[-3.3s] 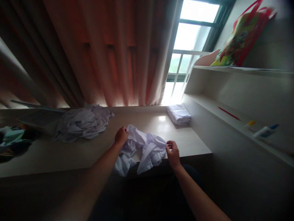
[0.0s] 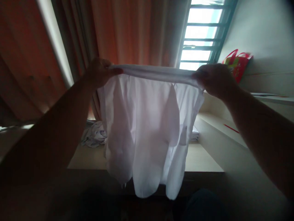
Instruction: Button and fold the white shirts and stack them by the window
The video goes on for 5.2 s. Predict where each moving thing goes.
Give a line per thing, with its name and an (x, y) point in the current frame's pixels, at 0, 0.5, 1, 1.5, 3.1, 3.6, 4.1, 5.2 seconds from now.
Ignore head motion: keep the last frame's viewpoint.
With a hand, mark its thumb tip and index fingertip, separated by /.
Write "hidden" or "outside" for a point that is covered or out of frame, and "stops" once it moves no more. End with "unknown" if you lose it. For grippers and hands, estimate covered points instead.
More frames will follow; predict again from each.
white shirt: (149, 126) (150, 141) (147, 139) (147, 143) (150, 148) (152, 151) (155, 141) (150, 152)
left hand: (125, 80)/(117, 82) (130, 107)/(126, 109) (138, 113)/(137, 110) (147, 133)/(147, 129) (148, 140)/(148, 143) (151, 141)/(149, 145) (151, 140)/(149, 144) (149, 140)/(149, 142)
right hand: (191, 78)/(190, 85) (177, 103)/(180, 105) (162, 112)/(159, 111) (152, 131)/(153, 130) unknown

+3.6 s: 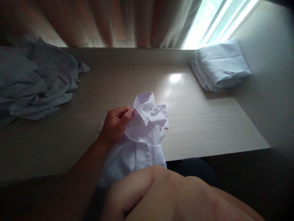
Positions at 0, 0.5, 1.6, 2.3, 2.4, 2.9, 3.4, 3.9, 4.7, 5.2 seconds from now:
white shirt: (140, 141) (150, 109) (131, 149) (130, 150) (131, 150) (131, 150) (131, 150) (130, 151) stops
left hand: (135, 111)/(131, 121) (137, 109)/(131, 121) (129, 109)/(131, 113) (129, 108)/(129, 116) (129, 109)/(130, 116) (129, 109)/(130, 116) (132, 110)/(132, 116) (128, 107)/(128, 113) (129, 110)/(130, 112) (129, 111)/(128, 114)

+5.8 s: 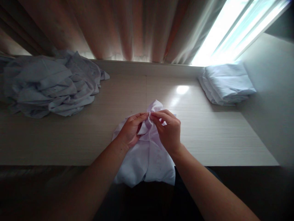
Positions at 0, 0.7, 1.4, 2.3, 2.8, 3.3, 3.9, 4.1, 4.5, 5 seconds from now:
left hand: (151, 115)/(151, 116) (151, 116)/(151, 117) (149, 113)/(151, 118) (149, 117)/(149, 116) (150, 115)/(150, 116) (147, 115)/(147, 119) (146, 116)/(146, 120) stops

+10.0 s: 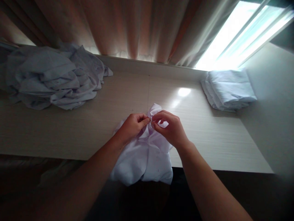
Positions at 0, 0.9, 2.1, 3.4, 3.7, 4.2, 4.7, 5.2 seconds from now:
left hand: (154, 119)/(149, 125) (154, 119)/(154, 122) (152, 120)/(152, 121) stops
right hand: (154, 124)/(152, 122) (155, 121)/(153, 122) (154, 119)/(154, 122) stops

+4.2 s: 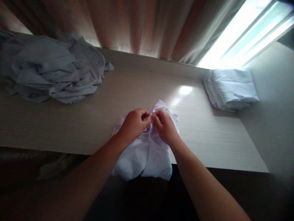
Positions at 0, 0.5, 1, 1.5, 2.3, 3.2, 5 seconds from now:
white shirt: (146, 144) (145, 144) (145, 144) (144, 144) (145, 146) (148, 144) (157, 139)
left hand: (151, 118)/(151, 119) (151, 116)/(152, 118) (153, 116)/(152, 118) (151, 117)/(152, 119) (151, 122)/(152, 123) (151, 110)/(146, 105) (148, 106)/(152, 113)
right hand: (154, 116)/(153, 119) (154, 115)/(154, 119) (154, 114)/(156, 119) (156, 116)/(154, 105) (157, 123)/(160, 123) (166, 111)/(168, 115) (179, 110)/(176, 114)

